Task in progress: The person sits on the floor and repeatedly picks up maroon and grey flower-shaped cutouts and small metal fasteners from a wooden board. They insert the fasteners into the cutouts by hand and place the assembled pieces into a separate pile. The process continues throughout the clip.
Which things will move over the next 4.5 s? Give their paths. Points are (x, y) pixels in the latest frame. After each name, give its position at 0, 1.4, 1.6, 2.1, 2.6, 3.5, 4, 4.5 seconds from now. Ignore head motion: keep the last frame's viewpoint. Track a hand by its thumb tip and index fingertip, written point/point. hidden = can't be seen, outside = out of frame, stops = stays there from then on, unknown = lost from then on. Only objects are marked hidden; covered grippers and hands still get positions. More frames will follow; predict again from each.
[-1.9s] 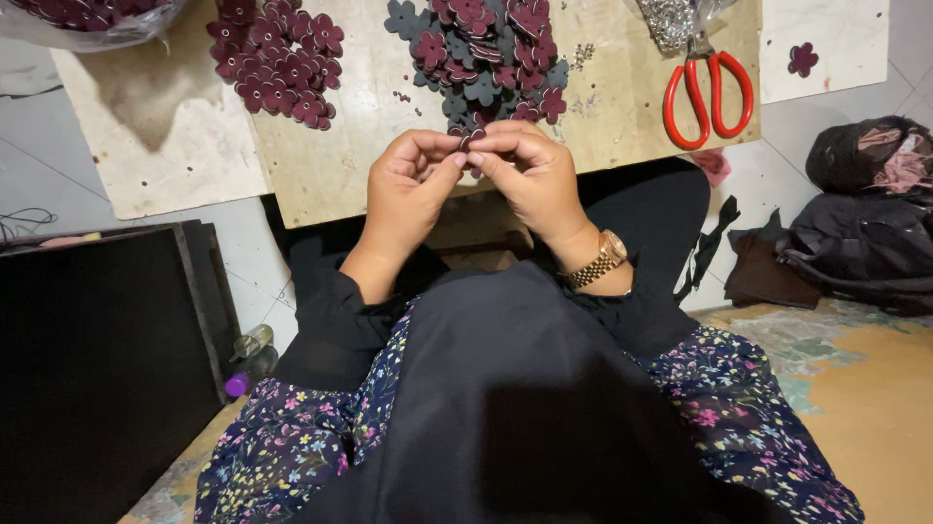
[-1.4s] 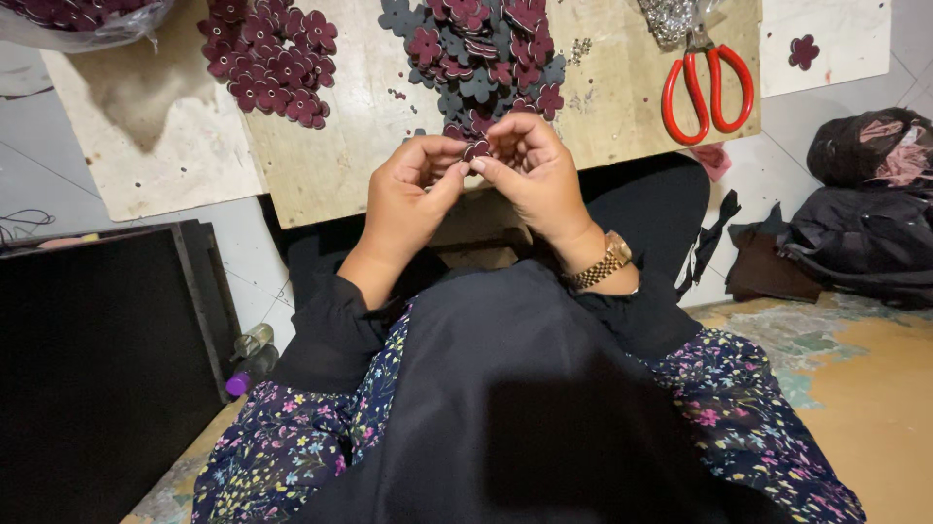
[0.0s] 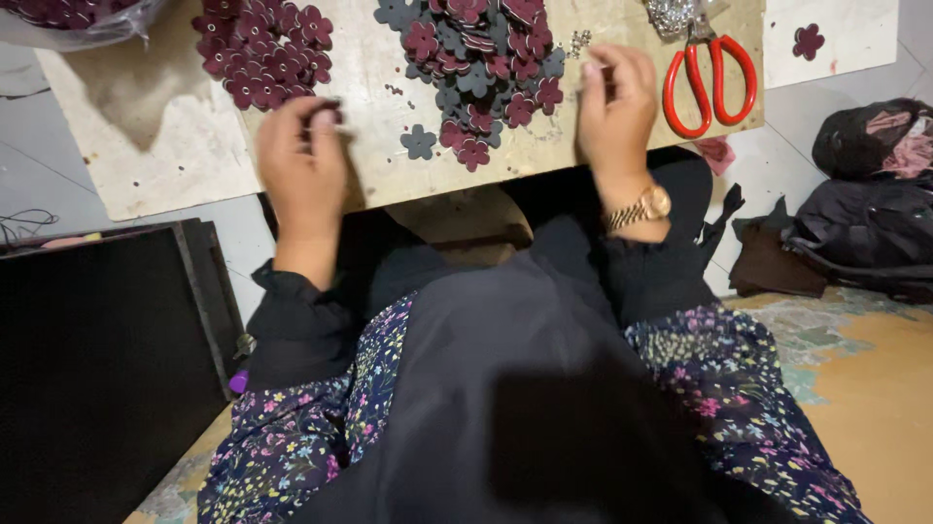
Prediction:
maroon flower cutout: (329, 111) (189, 101) (189, 101) (189, 101) (189, 101) (189, 101) (189, 101) hidden
maroon flower cutout with grey back: (418, 141) (347, 90) (330, 82) (367, 124) (379, 140) (396, 158) (306, 134) (218, 103)
left hand: (327, 121)/(324, 111) (342, 103)/(336, 87) (330, 103)/(322, 88) (361, 131)/(365, 117) (377, 155)/(392, 148) (389, 174)/(395, 162) (304, 139)/(305, 130) (232, 118)/(190, 88)
right hand: (591, 67)/(592, 50) (549, 27)/(556, 23) (550, 33)/(560, 30) (391, 137)/(392, 129) (391, 157)/(388, 144) (405, 163)/(412, 138) (456, 115)/(455, 103) (515, 62)/(525, 61)

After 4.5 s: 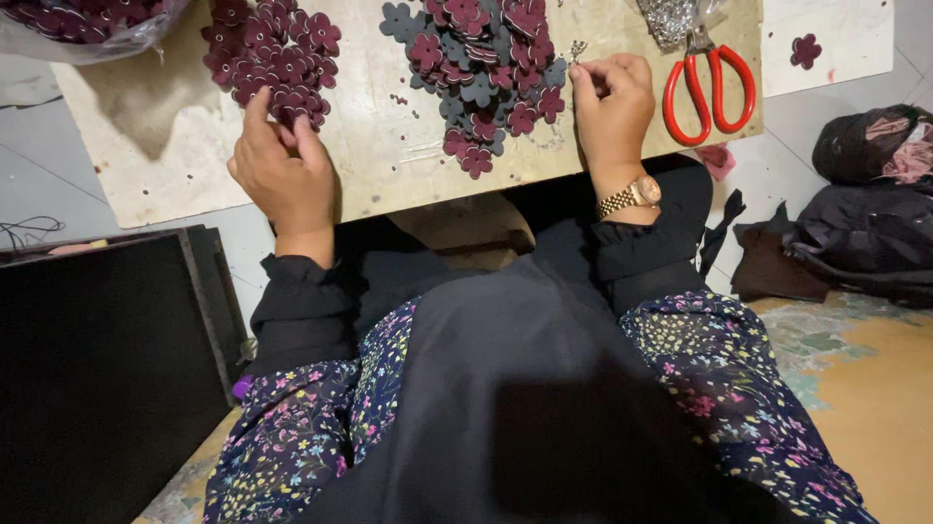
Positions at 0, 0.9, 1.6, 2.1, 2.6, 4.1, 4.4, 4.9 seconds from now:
maroon flower cutout with grey back: (294, 109) (307, 128) stops
maroon flower cutout: hidden (461, 109) (476, 129) (486, 154) (485, 164) (327, 138) stops
maroon flower cutout: hidden hidden hidden hidden hidden (430, 72) (423, 75) (455, 118)
left hand: (304, 124)/(268, 94) (463, 120)/(455, 107) (463, 139)/(477, 131) (474, 160)/(485, 152) (476, 175)/(480, 159) (434, 84)/(417, 63) (423, 82)/(413, 72) (450, 126)/(455, 115)
right hand: (575, 71)/(585, 70) (568, 68)/(572, 65) (481, 150)/(482, 135) (491, 157)/(497, 150) (486, 164)/(503, 151) (590, 73)/(593, 69) (583, 77)/(591, 72) (478, 135)/(477, 126)

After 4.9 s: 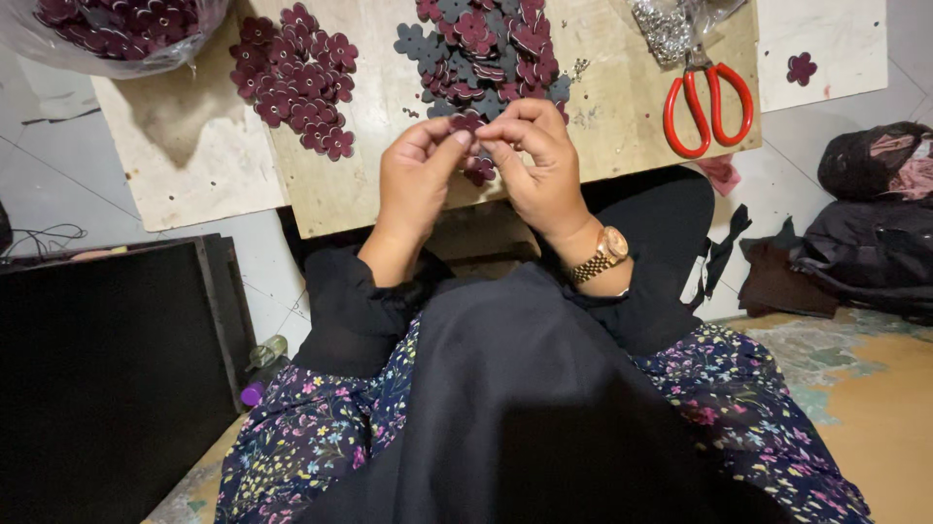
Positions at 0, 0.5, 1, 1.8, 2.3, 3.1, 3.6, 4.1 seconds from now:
maroon flower cutout: (466, 127) (482, 137) (471, 153) (452, 158) (307, 121) hidden hidden hidden
maroon flower cutout: hidden hidden hidden hidden hidden hidden (443, 102) (464, 140)
left hand: (461, 135)/(466, 125) (480, 152)/(487, 142) (462, 166)/(468, 157) (442, 162)/(445, 154) (315, 132)/(291, 101) (461, 91)/(446, 104) (433, 108)/(431, 96) (459, 150)/(464, 137)
right hand: (490, 143)/(489, 134) (495, 150)/(494, 139) (479, 163)/(482, 143) (489, 163)/(488, 150) (582, 82)/(587, 80) (563, 94)/(558, 77) (574, 96)/(575, 88) (492, 154)/(489, 145)

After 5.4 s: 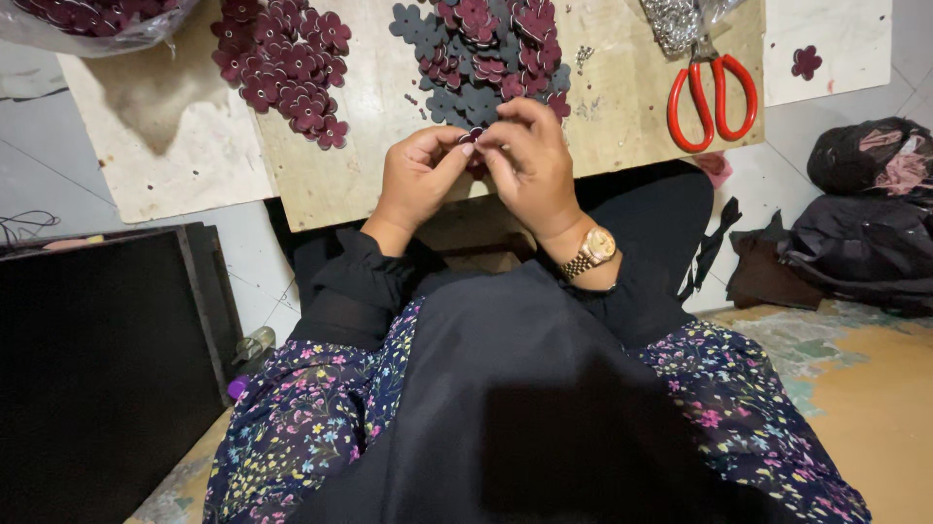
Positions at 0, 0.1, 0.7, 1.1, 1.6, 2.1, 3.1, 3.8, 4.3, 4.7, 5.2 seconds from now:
maroon flower cutout: (474, 137) (470, 135) (480, 138) (436, 127) (267, 86) hidden hidden hidden hidden hidden hidden
maroon flower cutout: hidden hidden hidden hidden hidden hidden (454, 82) (491, 104) (496, 111) stops
left hand: (466, 149)/(473, 141) (467, 149)/(473, 141) (472, 151)/(478, 142) (423, 138)/(428, 124) (287, 91)/(273, 83) (428, 89)/(422, 79) (445, 97)/(447, 77) (480, 124)/(491, 111) (486, 133)/(498, 118) stops
right hand: (484, 145)/(490, 132) (485, 148)/(486, 136) (484, 144)/(494, 132) (520, 119)/(524, 108) (575, 63)/(586, 61) (581, 49)/(590, 52) (480, 107)/(486, 94) (499, 113)/(509, 105) (504, 118)/(512, 107) (506, 125)/(505, 110) (510, 125)/(516, 114)

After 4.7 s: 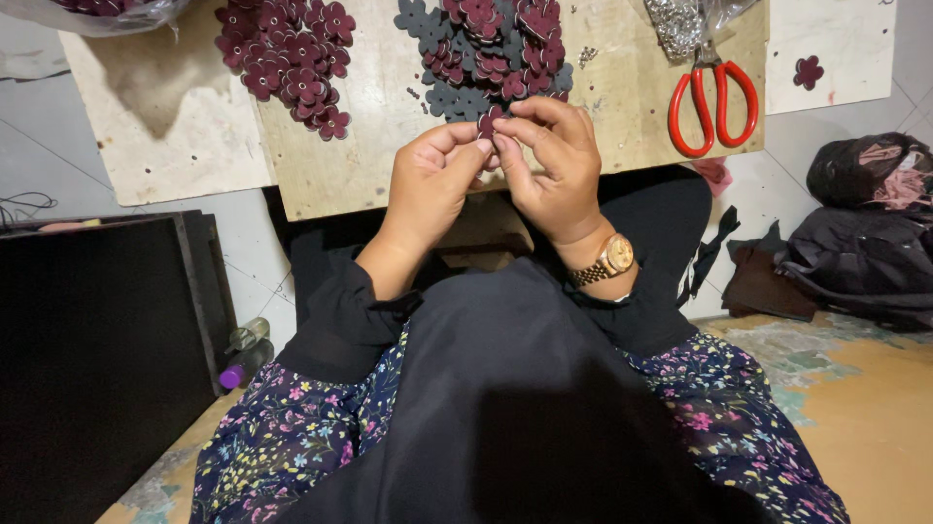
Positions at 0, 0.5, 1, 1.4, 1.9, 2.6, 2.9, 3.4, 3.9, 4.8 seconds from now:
maroon flower cutout: (491, 122) (497, 125) (491, 129) (468, 143) (401, 137) hidden hidden hidden hidden hidden
left hand: (483, 144)/(496, 132) (485, 146)/(497, 132) (482, 151)/(494, 138) (459, 158)/(467, 151) (396, 145)/(400, 137) (346, 119)/(323, 86) (455, 45)/(443, 24) (454, 35)/(437, 19) (460, 35)/(452, 33) (471, 45)/(455, 16)
right hand: (503, 137)/(502, 124) (507, 137)/(513, 127) (498, 141)/(505, 133) (493, 170)/(479, 150) (531, 137)/(525, 124) (582, 66)/(590, 65) (586, 63)/(593, 60) (580, 70)/(589, 68) (594, 73)/(598, 67) (587, 73)/(588, 66)

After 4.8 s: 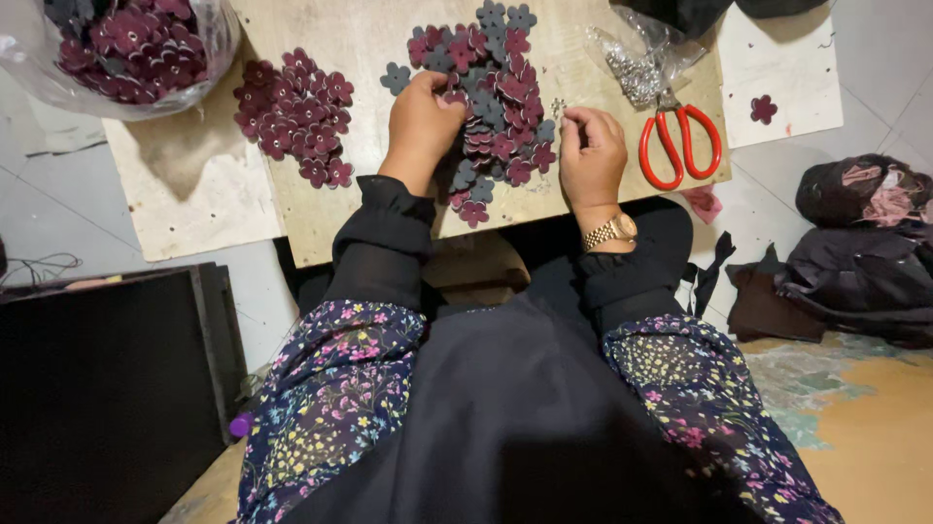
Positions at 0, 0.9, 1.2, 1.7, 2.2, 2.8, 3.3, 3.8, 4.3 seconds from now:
maroon flower cutout: hidden (419, 88) (475, 122) (479, 132) (481, 140) (471, 156) (470, 154) (476, 164) (398, 159)
left hand: (460, 101)/(444, 76) (426, 87)/(421, 86) (460, 127)/(460, 126) (463, 141)/(464, 120) (470, 151)/(473, 139) (458, 168)/(461, 157) (456, 168)/(458, 159) (456, 176)/(459, 165) (389, 167)/(387, 158)
right hand: (568, 120)/(569, 114) (567, 120)/(570, 115) (499, 148)/(499, 138) (497, 144)/(494, 136) (491, 155)/(490, 144) (474, 166)/(489, 147) (474, 169)/(476, 166) (472, 172)/(492, 158) (519, 140)/(517, 129)

